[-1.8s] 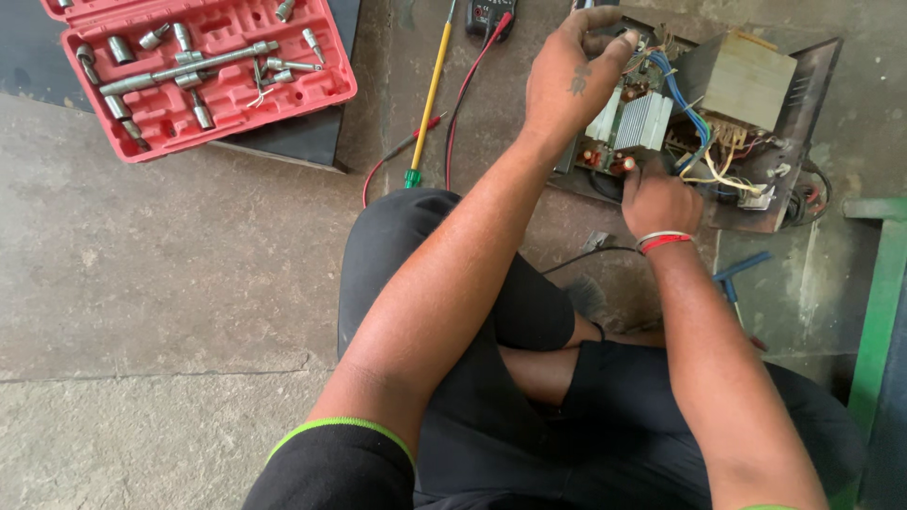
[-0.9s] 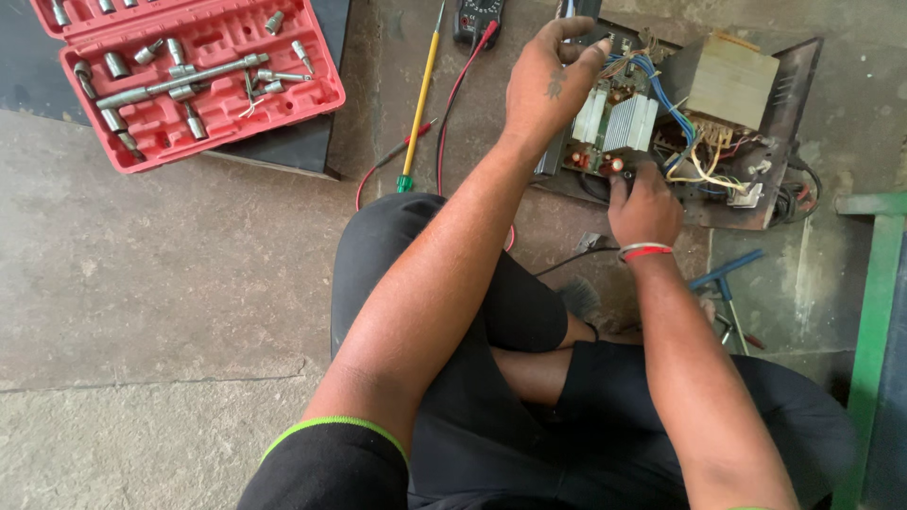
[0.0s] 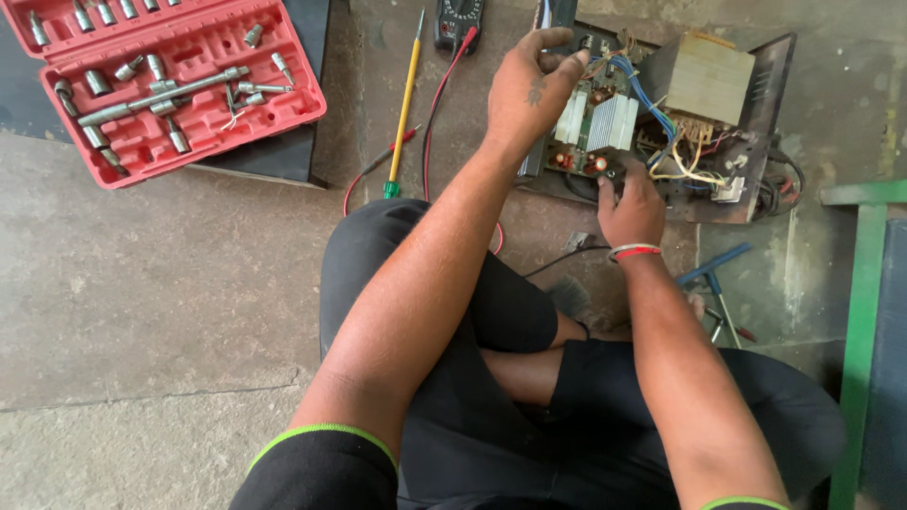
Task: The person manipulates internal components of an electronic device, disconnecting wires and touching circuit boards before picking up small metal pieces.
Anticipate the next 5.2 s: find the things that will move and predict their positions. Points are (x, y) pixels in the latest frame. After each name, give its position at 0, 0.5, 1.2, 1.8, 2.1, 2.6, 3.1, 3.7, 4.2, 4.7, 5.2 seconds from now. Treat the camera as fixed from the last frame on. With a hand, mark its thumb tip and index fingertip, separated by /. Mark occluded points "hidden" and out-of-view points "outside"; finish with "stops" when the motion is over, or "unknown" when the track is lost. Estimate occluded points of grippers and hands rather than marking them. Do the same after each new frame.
small steel socket: hidden (612, 174) (614, 171) hidden hidden hidden hidden (592, 174) (594, 178) (596, 181) (582, 190)
left hand: (583, 59)/(562, 35) (579, 61)/(561, 38) (584, 60)/(565, 38) (584, 62)/(566, 39) (583, 61)/(562, 36) (583, 62)/(563, 37) (576, 66)/(558, 40) (577, 70)/(557, 43) (572, 71)/(552, 62) (567, 73)/(547, 51) (573, 70)/(556, 51)
right hand: (605, 179)/(617, 171) (604, 180)/(613, 172) (602, 172)/(616, 169) (602, 169)/(617, 171) (602, 180)/(616, 162) (592, 172)/(609, 175) (589, 175)/(603, 177) (593, 177)/(597, 171) (581, 175)/(596, 180) (599, 188)/(604, 176) (586, 194)/(586, 184)

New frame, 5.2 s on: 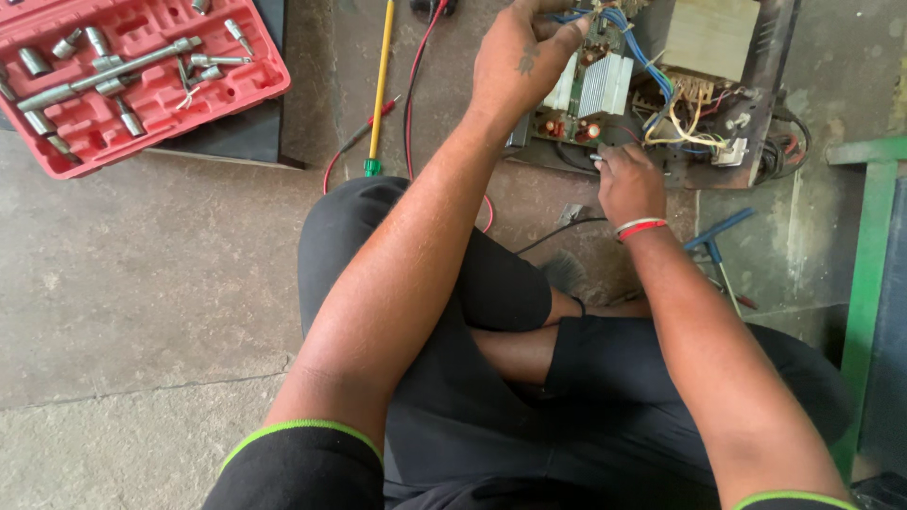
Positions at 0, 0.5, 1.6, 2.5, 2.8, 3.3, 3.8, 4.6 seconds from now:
small steel socket: (597, 159) (565, 149) hidden hidden hidden hidden hidden hidden
left hand: (582, 22)/(563, 1) outside/(537, 23) (550, 5)/(542, 7) (565, 14)/(556, 5) stops
right hand: (600, 162)/(601, 151) (571, 151)/(574, 142) (532, 144)/(528, 123) (533, 143)/(536, 123) (534, 148)/(537, 131) stops

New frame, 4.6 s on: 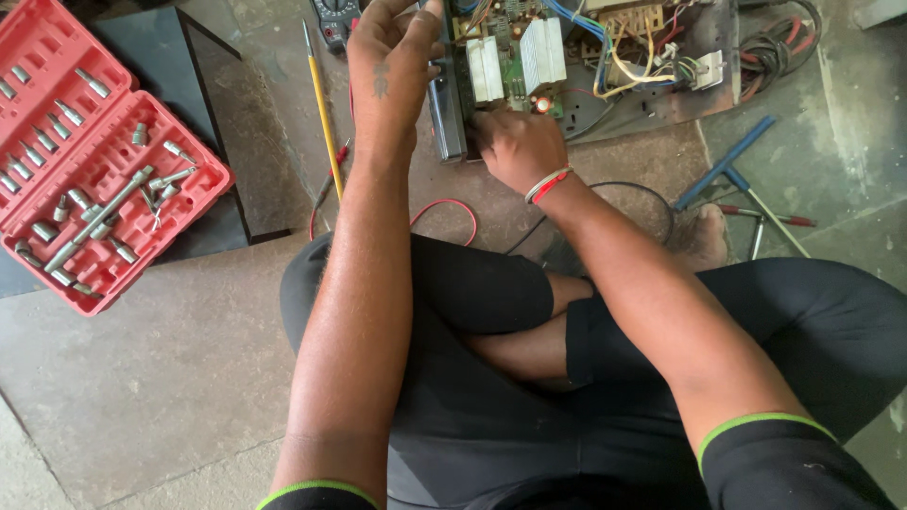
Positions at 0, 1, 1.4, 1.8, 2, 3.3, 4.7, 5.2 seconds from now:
left hand: (433, 8)/outside (429, 11)/outside (430, 12)/(426, 4) (429, 9)/(426, 9) (436, 8)/outside outside outside outside
right hand: (479, 134)/(481, 120) (483, 140)/(471, 125) (490, 139)/(473, 127) (484, 135)/(478, 124) (480, 129)/(480, 125) (458, 141)/(485, 126) (476, 109)/(510, 106) (499, 106)/(523, 97)

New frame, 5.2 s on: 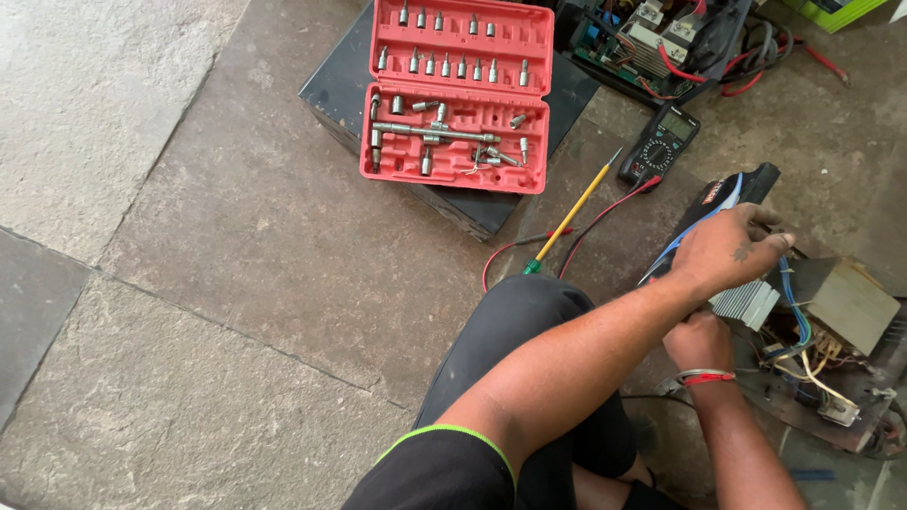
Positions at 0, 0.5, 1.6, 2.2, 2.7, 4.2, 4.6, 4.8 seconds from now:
short chrome socket: (441, 112) (441, 112) (441, 112) (441, 112) (441, 112) hidden hidden (572, 135)
left hand: (790, 242)/(774, 223) (794, 253)/(776, 233) (785, 250)/(769, 232) (779, 242)/(764, 222) (763, 246)/(753, 226) (439, 80)/(405, 68) (466, 77)/(443, 83) (549, 112)/(547, 126)
right hand: (663, 304)/(677, 312) (660, 302)/(670, 307) (655, 308)/(667, 314) (656, 308)/(676, 320) (658, 327)/(656, 324) (725, 391)/(717, 383) (733, 390)/(722, 375) (756, 393)/(741, 375)

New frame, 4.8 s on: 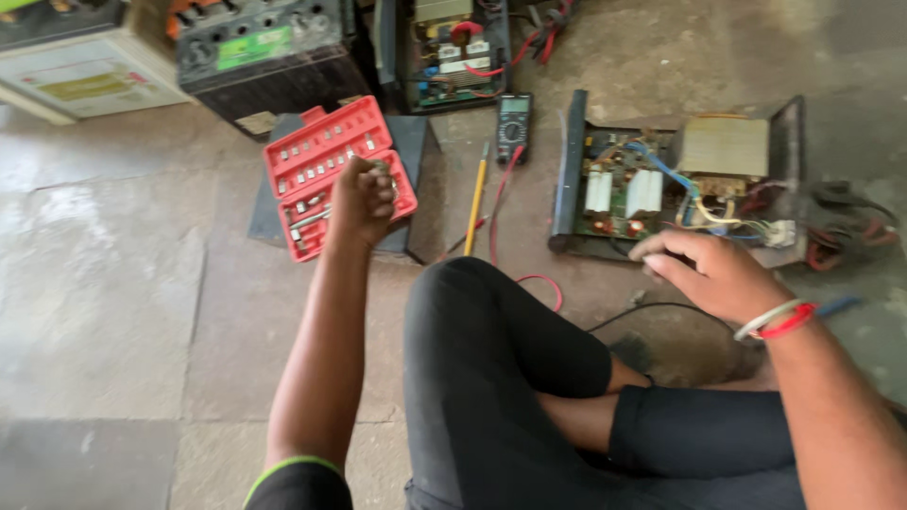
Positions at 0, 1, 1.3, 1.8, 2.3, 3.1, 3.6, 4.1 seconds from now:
small steel socket: hidden (621, 274) (624, 277) (516, 210) (516, 204) (519, 205) hidden hidden
short chrome socket: (380, 169) (623, 238) (643, 250) (603, 251) hidden hidden hidden hidden
left hand: (372, 161)/(377, 170) (608, 232)/(628, 235) (629, 238)/(648, 251) (510, 173)/(522, 180) (505, 173)/(516, 173) (512, 171)/(523, 172) (521, 171)/(532, 173) (538, 164)/(548, 170)
right hand: (650, 264)/(638, 256) (651, 257)/(645, 233) (657, 241)/(640, 234) (604, 251)/(603, 242) (597, 238)/(588, 224) (592, 245)/(587, 229) (584, 230)/(589, 230) (572, 226)/(586, 230)

